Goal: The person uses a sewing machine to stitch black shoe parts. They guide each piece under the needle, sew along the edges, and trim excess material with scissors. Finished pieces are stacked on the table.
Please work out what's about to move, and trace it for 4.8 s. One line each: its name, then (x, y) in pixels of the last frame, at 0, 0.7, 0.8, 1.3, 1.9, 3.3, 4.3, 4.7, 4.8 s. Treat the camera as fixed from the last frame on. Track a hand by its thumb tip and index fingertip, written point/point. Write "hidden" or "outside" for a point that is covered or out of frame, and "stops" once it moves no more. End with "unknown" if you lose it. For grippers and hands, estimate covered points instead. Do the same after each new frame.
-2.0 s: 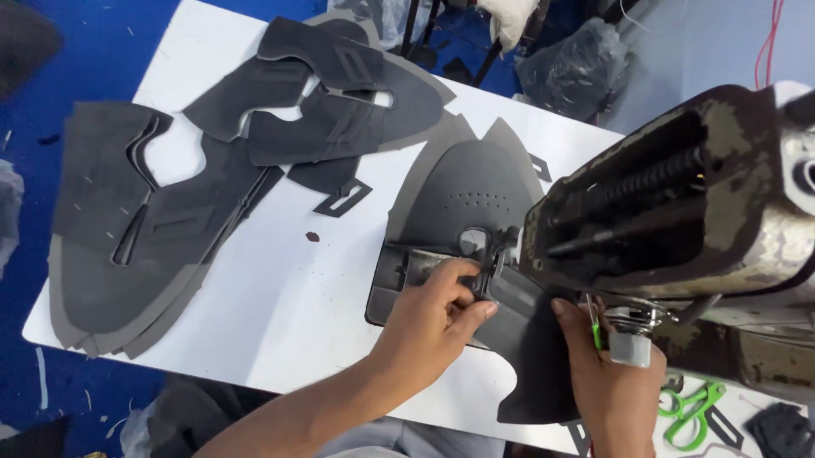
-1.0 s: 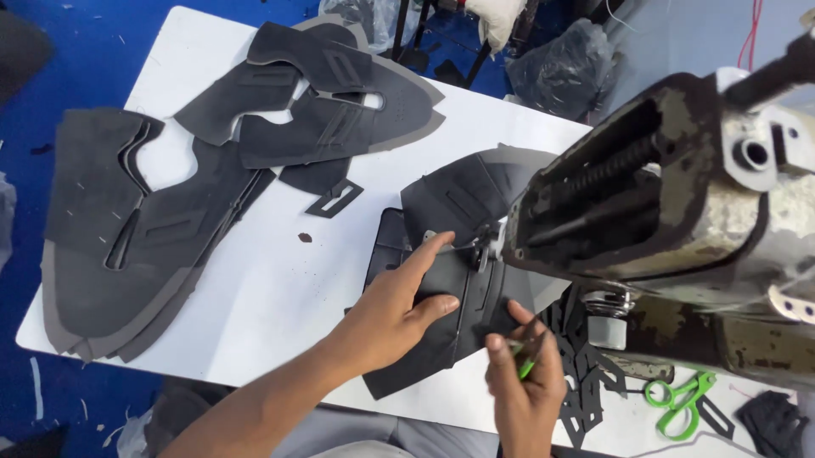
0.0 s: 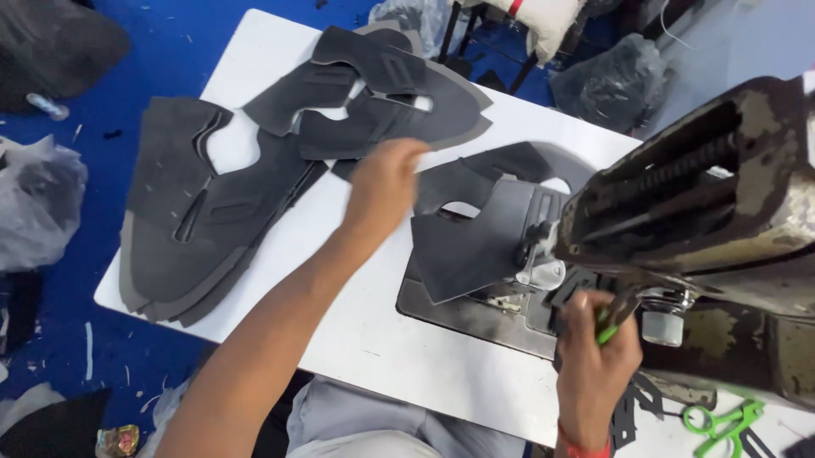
black shoe upper with grey edge: (201, 214) (201, 214) (201, 214) (183, 222) outside (500, 396) (489, 362) (475, 332) (475, 324)
green-handled thread snips: (611, 323) (446, 364) (484, 366) (519, 384) hidden (577, 434) (544, 395) (541, 368) (544, 360)
small black slotted trim piece: (398, 270) (416, 352) (454, 353) (482, 376) hidden (500, 393) (489, 353) (484, 319) (483, 311)
left hand: (421, 159)/(421, 150) (381, 326)/(376, 318) (291, 239)/(286, 233) (166, 219)/(121, 207) outside/(479, 434) (502, 392)/(505, 356) (501, 322)/(479, 319) (499, 288)/(478, 287) (502, 279)/(485, 277)
right hand: (580, 297)/(576, 300) (431, 367)/(427, 347) (454, 363)/(453, 348) (490, 376)/(492, 367) (568, 435)/(579, 430) (542, 422)/(542, 391) (497, 389)/(510, 355) (493, 358)/(507, 329) (497, 349)/(509, 320)

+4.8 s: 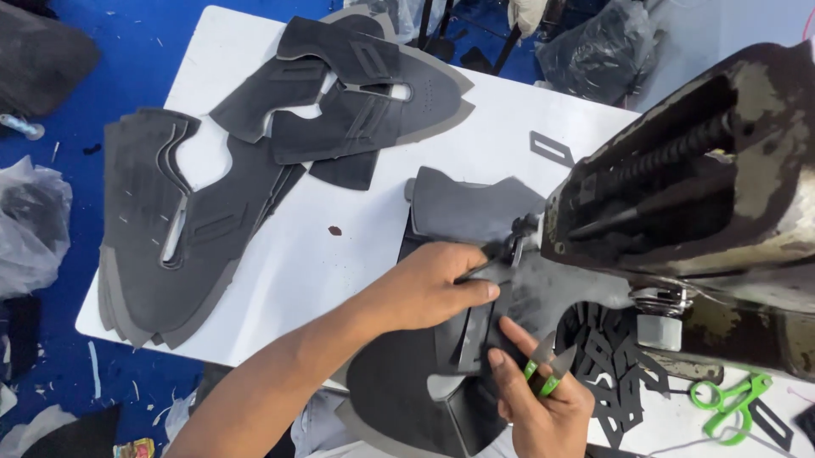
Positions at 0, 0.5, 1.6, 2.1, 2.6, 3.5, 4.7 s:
black shoe upper with grey edge: (471, 206) (471, 206) (471, 206) (471, 206) (394, 199) (335, 123) (357, 101)
black shoe upper with grey edge: (469, 343) (460, 322) (481, 277) (503, 262) (492, 269) (492, 269) (490, 328)
green-handled thread snips: (546, 368) (553, 328) (610, 371) (465, 441) (449, 391) (399, 238) (578, 321)
small black slotted trim piece: (476, 328) (483, 298) (488, 234) (485, 234) (474, 245) (474, 245) (482, 297)
left hand: (494, 291)/(477, 288) (503, 275)/(488, 231) (481, 257)/(464, 198) (442, 232)/(431, 213) (439, 154)/(455, 158) (370, 211)/(369, 197) (506, 316)/(492, 259)
right hand: (496, 359)/(507, 328) (507, 319)/(509, 297) (587, 345)/(601, 343) (454, 417)/(452, 423) (467, 383)/(459, 382) (407, 247)/(386, 270) (544, 319)/(552, 288)

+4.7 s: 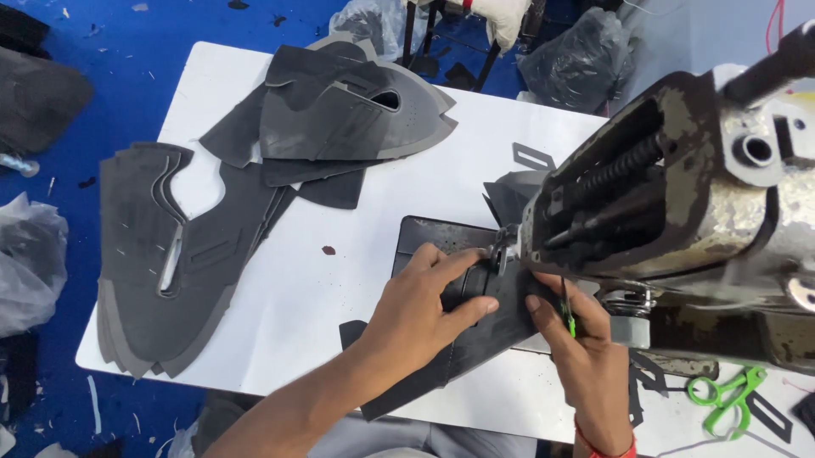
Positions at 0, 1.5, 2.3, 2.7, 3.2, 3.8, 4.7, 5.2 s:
black shoe upper with grey edge: (478, 318) (425, 300) (460, 326) (454, 306) (435, 283) (465, 264) (458, 267) (456, 244)
green-handled thread snips: (567, 312) (543, 334) (577, 320) (578, 293) (586, 303) (599, 318) (570, 333) (575, 294)
small black slotted trim piece: (469, 290) (480, 290) (503, 300) (502, 263) (503, 275) (505, 292) (493, 296) (494, 252)
right hand: (534, 312)/(540, 282) (508, 333)/(534, 290) (542, 308)/(550, 280) (546, 275)/(539, 275) (574, 265)/(580, 251) (563, 306)/(589, 292) (528, 322)/(543, 297) (541, 273)/(543, 273)

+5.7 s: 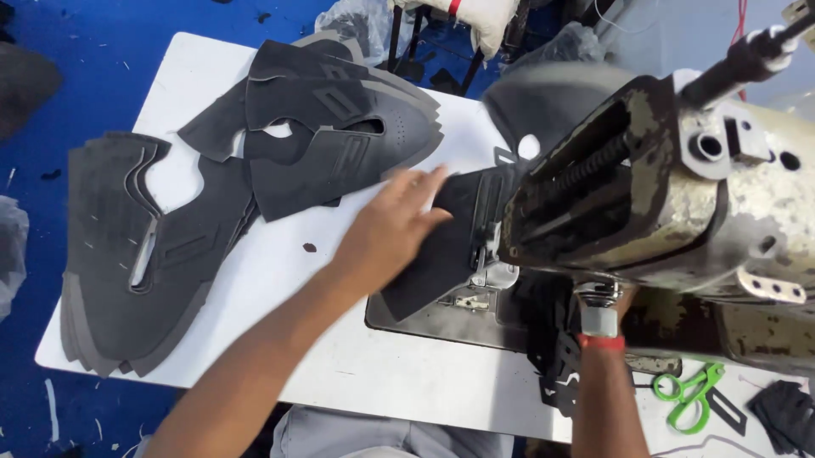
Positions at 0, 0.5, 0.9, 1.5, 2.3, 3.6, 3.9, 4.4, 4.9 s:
black shoe upper with grey edge: (150, 257) (177, 272) (171, 269) (266, 413) (467, 415) (463, 404) (442, 380) (418, 350) (412, 335)
green-handled thread snips: hidden hidden hidden (593, 405) (537, 439) (517, 439) (505, 397) (504, 358) (509, 319)
small black slotted trim piece: hidden hidden hidden (554, 379) (479, 429) (460, 412) (443, 370) (437, 328) (445, 291)
left hand: (434, 217)/(444, 171) (164, 262)/(96, 265) (163, 277)/(93, 280) (212, 454)/(205, 410) (457, 423)/(475, 383) (460, 408)/(453, 360) (455, 336)/(444, 328) (448, 295)/(441, 290) (455, 292)/(447, 243)
right hand: (625, 263)/(611, 257) (592, 233)/(588, 232) (565, 236)/(568, 233) (554, 386)/(546, 374) (494, 439)/(513, 405) (477, 438)/(482, 402) (459, 394)/(470, 354) (454, 353)/(465, 322) (466, 313)/(485, 304)

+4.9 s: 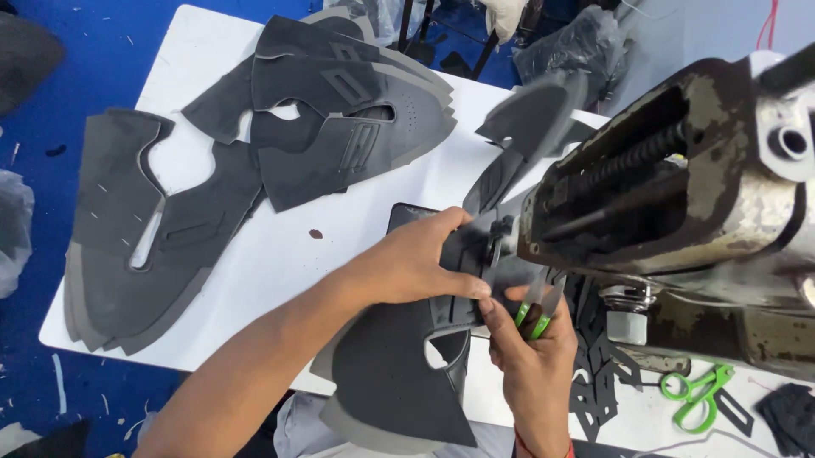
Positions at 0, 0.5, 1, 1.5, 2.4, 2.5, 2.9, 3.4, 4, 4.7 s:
black shoe upper with grey edge: (522, 140) (522, 140) (522, 140) (522, 140) (328, 93) (343, 113) (387, 152) (387, 191) stops
black shoe upper with grey edge: (433, 324) (433, 305) (470, 287) (487, 263) (492, 294) (492, 294) (492, 294) (487, 292) (471, 333) (461, 299)
green-handled thread snips: (535, 312) (540, 305) (619, 365) (464, 437) (438, 351) (416, 320) (370, 245) (489, 361) (553, 323) (559, 310)
small black slotted trim piece: (466, 280) (468, 269) (470, 241) (470, 235) (466, 253) (466, 253) (466, 253) (466, 282) (466, 317) (478, 259)
left hand: (480, 282)/(471, 230) (483, 271)/(486, 222) (471, 253)/(453, 202) (469, 248)/(437, 211) (361, 175)/(321, 116) (357, 200)/(330, 135) (345, 218)/(324, 140) (473, 270)/(482, 214) (492, 316)/(488, 262) (491, 283)/(487, 217)
right hand: (490, 304)/(509, 296) (495, 295)/(521, 286) (595, 329)/(605, 318) (471, 448)/(441, 423) (438, 361)/(436, 361) (420, 331)/(412, 335) (381, 246)/(368, 281) (463, 338)/(501, 294) (518, 313)/(523, 279) (529, 292)/(531, 274)

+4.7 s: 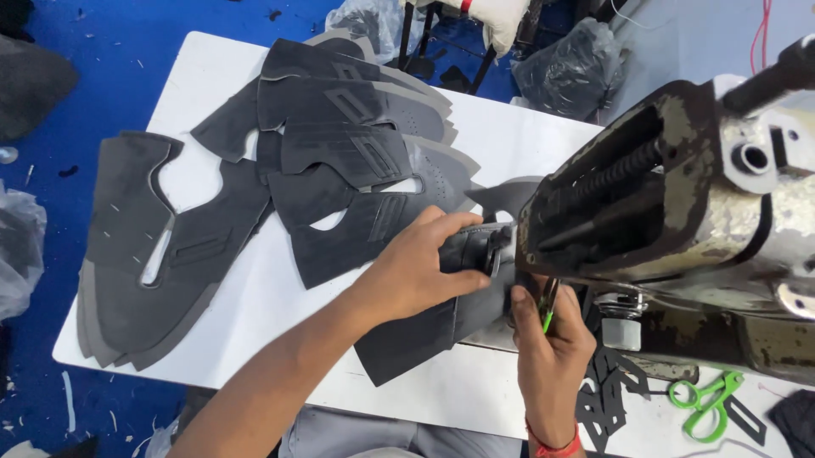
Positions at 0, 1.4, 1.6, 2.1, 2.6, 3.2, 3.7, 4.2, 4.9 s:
black shoe upper with grey edge: (452, 299) (454, 327) (452, 316) (451, 285) (473, 247) (470, 281) (455, 269) (466, 235) (516, 202)
green-handled thread snips: (549, 308) (559, 332) (558, 320) (560, 289) (547, 325) (531, 368) (571, 318) (580, 285) (599, 322)
small black slotted trim piece: (471, 261) (494, 308) (494, 291) (493, 247) (495, 267) (498, 291) (494, 290) (496, 235) (534, 199)
left hand: (481, 282)/(477, 219) (471, 301)/(463, 251) (471, 285)/(464, 234) (476, 235)/(481, 191) (493, 209)/(498, 186) (470, 275)/(471, 267) (463, 293)/(461, 229) (475, 240)/(487, 180) (173, 239)/(93, 226)
right hand: (519, 291)/(521, 274) (523, 326)/(536, 294) (525, 310)/(535, 282) (531, 271)/(525, 276) (564, 283)/(576, 264) (495, 354)/(507, 338) (536, 303)/(546, 282) (552, 283)/(537, 259) (606, 243)/(636, 223)

